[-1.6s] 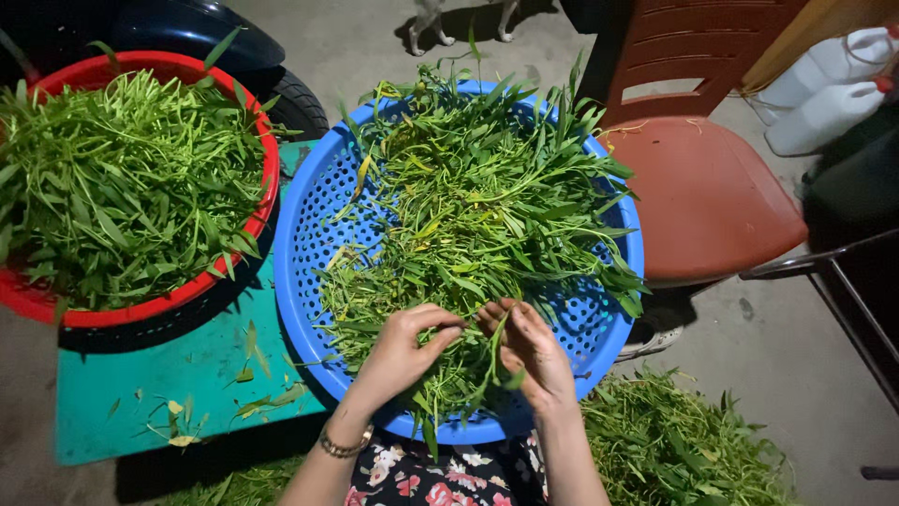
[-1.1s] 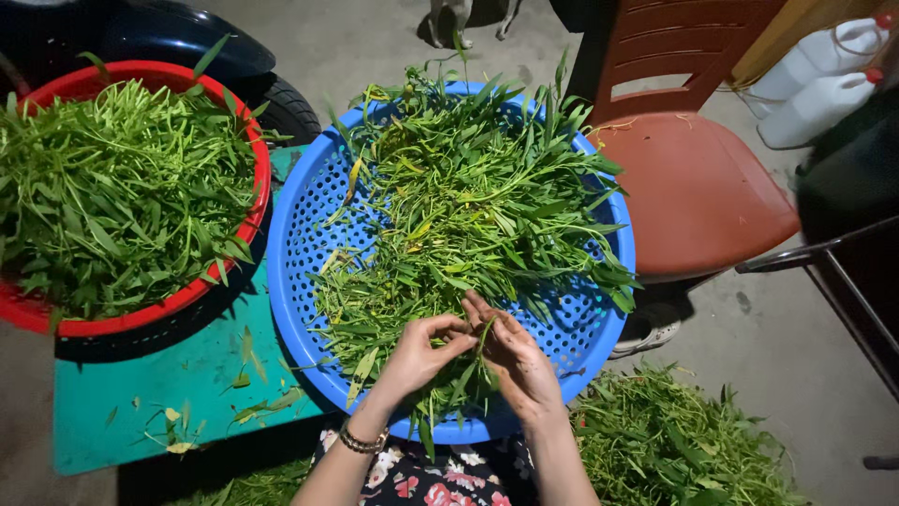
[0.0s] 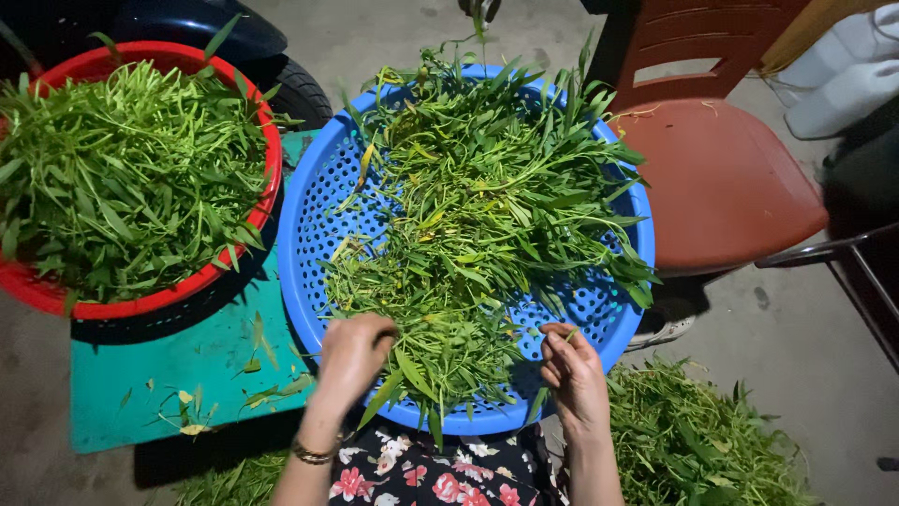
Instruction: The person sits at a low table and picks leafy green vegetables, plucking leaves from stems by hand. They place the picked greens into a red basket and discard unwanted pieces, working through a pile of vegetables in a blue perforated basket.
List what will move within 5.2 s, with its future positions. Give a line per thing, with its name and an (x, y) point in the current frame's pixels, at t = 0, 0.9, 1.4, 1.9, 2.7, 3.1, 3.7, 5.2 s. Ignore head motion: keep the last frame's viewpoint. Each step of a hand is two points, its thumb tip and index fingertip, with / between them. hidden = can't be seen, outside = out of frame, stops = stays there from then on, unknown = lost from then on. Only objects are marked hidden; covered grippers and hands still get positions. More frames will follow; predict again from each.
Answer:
handful of picked water spinach: (551, 377) hidden hidden hidden (494, 343) (491, 361) (509, 355) (538, 367)
left hand: (393, 337)/(398, 328) (413, 386)/(447, 347) (435, 284)/(440, 260) (463, 324)/(456, 315) (482, 350)/(472, 333) (480, 346)/(478, 339) (445, 332)/(445, 315) (460, 258)/(462, 250)
right hand: (553, 337)/(545, 330) (500, 330)/(499, 320) (495, 327)/(496, 322) (536, 322)/(533, 310) (509, 313)/(504, 312) (509, 328)/(503, 326) (526, 315)/(516, 311) (556, 324)/(548, 325)

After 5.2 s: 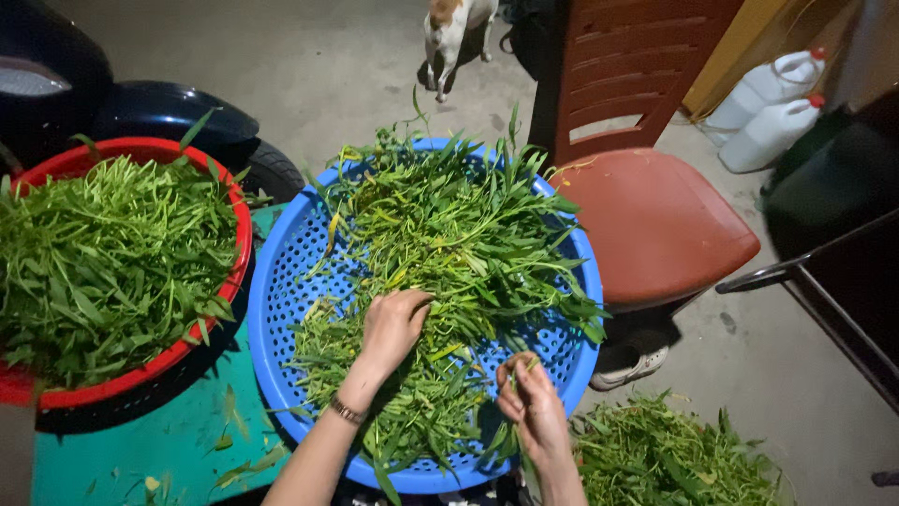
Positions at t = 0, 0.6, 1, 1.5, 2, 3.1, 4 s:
handful of picked water spinach: (508, 408) (502, 403) (498, 399) (492, 395) (490, 421) hidden hidden
long leafy water spinach stem: hidden (504, 293) (487, 344) (475, 398) hidden hidden hidden
leafy water spinach stem: hidden hidden hidden hidden hidden (472, 266) (493, 325)
left hand: (425, 309)/(426, 301) (424, 347)/(425, 335) (399, 388)/(402, 373) (433, 377)/(431, 357) (422, 383)/(418, 381) (383, 315)/(380, 298) (412, 353)/(411, 343)
right hand: (521, 364)/(514, 365) (514, 366)/(511, 354) (472, 380)/(453, 351) (509, 348)/(496, 348) (499, 372)/(488, 366) (510, 362)/(503, 355) (486, 370)/(482, 347)

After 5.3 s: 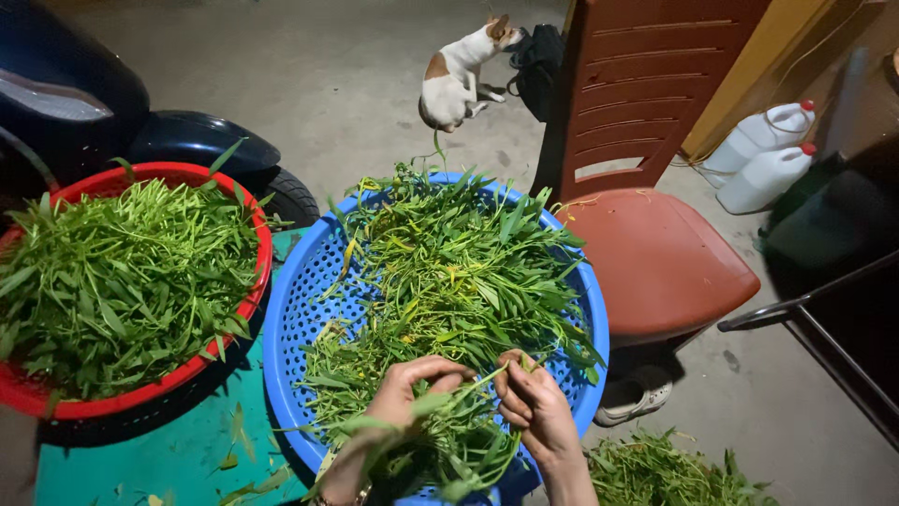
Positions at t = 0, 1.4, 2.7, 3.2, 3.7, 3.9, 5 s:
handful of picked water spinach: (499, 422) (491, 437) (502, 432) (520, 454) (501, 442) (516, 448) hidden
leafy water spinach stem: hidden hidden hidden (451, 317) (444, 330) (451, 340) (483, 380)
left hand: (458, 382)/(467, 380) (429, 379)/(433, 373) (409, 400)/(398, 392) (422, 323)/(418, 313) (407, 383)/(400, 372) (407, 376)/(397, 365) (420, 401)/(418, 389)
right hand: (518, 363)/(506, 363) (501, 376)/(495, 377) (540, 382)/(528, 377) (534, 398)/(522, 401) (491, 405)/(493, 406) (503, 408)/(507, 410) (466, 403)/(445, 372)

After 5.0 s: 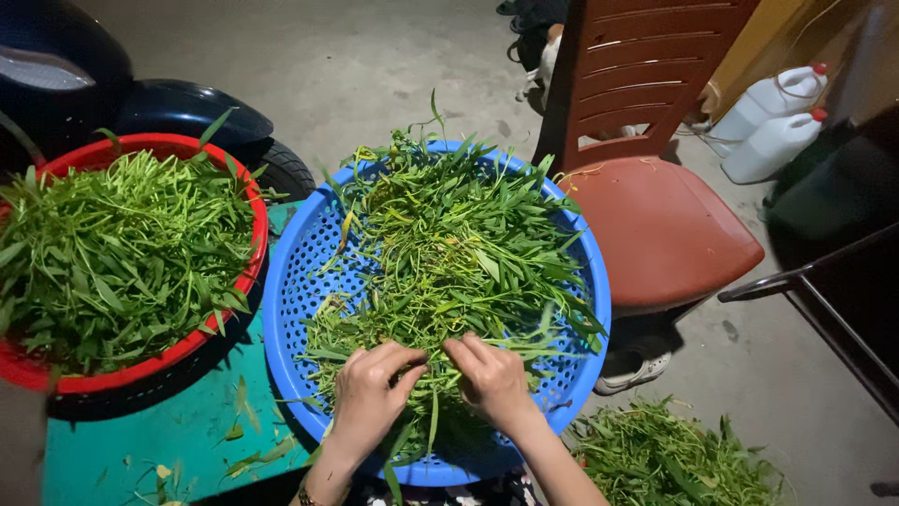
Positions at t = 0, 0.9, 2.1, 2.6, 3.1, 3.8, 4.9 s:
handful of picked water spinach: hidden (540, 401) (551, 439) (491, 454) (464, 436) (499, 401) (470, 367)
leafy water spinach stem: (485, 349) (465, 400) hidden hidden hidden hidden hidden
left hand: (422, 369)/(420, 357) (461, 361)/(461, 347) (378, 380)/(375, 356) (404, 381)/(400, 373) (404, 379)/(399, 372) (425, 372)/(425, 359) (490, 400)/(457, 336)
right hand: (468, 371)/(447, 341) (549, 341)/(541, 338) (550, 362)/(539, 365) (476, 396)/(473, 386) (437, 399)/(434, 388) (513, 341)/(509, 333) (518, 329)/(476, 318)

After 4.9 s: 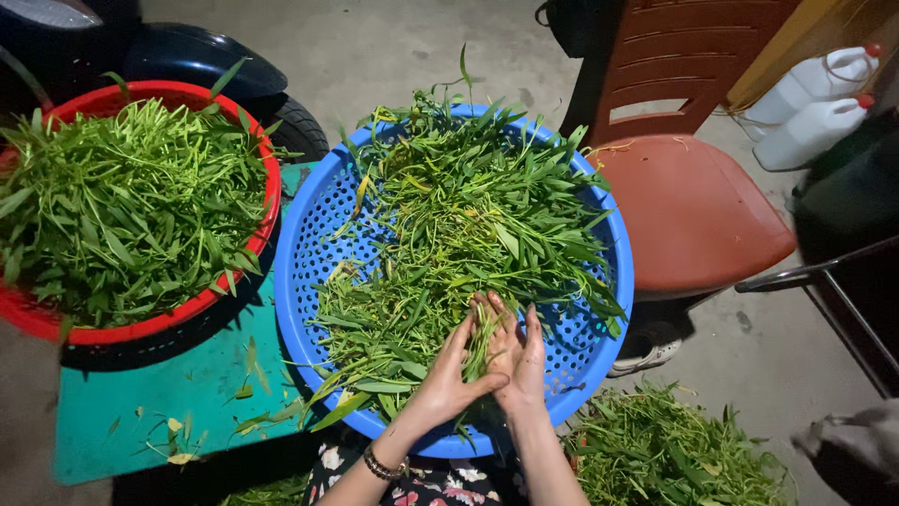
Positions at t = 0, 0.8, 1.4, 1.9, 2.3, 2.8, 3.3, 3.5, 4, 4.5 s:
handful of picked water spinach: (482, 344) (0, 118) hidden hidden hidden hidden hidden hidden hidden hidden
left hand: (500, 378)/(470, 312) (48, 136)/(50, 84) (158, 137)/(60, 59) (400, 285)/(402, 270) (389, 304)/(386, 285) (368, 320)/(369, 304) (409, 340)/(405, 324) (411, 339)/(409, 324) (417, 333)/(420, 330) (400, 333)/(400, 325)
right hand: (534, 309)/(490, 294) (482, 296)/(453, 294) (518, 319)/(498, 316) (485, 368)/(479, 365) (434, 356)/(428, 338) (451, 328)/(447, 312) (457, 333)/(453, 316) (463, 335)/(461, 319) (456, 339)/(454, 325) (440, 353)/(440, 333)

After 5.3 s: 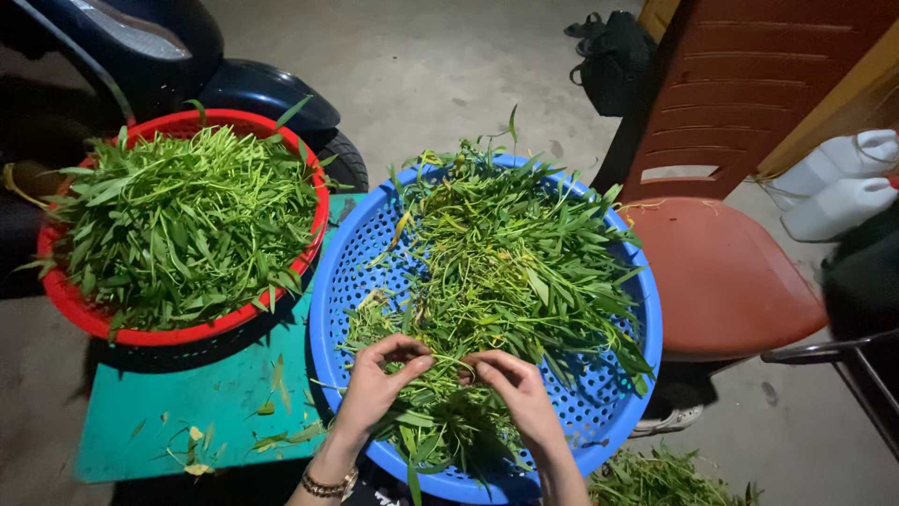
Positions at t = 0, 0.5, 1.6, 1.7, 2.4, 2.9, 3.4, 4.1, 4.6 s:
water spinach sprig: hidden hidden hidden hidden hidden hidden hidden (499, 300) (540, 344)
left hand: (428, 363)/(428, 356) (459, 369)/(433, 324) (427, 381)/(436, 350) (451, 365)/(455, 344) (496, 350)/(498, 333) (498, 322)/(495, 312) (478, 325)/(475, 287) (459, 306)/(465, 286) (473, 342)/(476, 332)
right hand: (476, 368)/(463, 359) (475, 375)/(471, 369) (519, 387)/(511, 387) (514, 390)/(508, 391) (534, 389)/(526, 390) (517, 389)/(508, 375) (543, 338)/(556, 310) (550, 386)/(544, 380) (536, 397)/(531, 391)

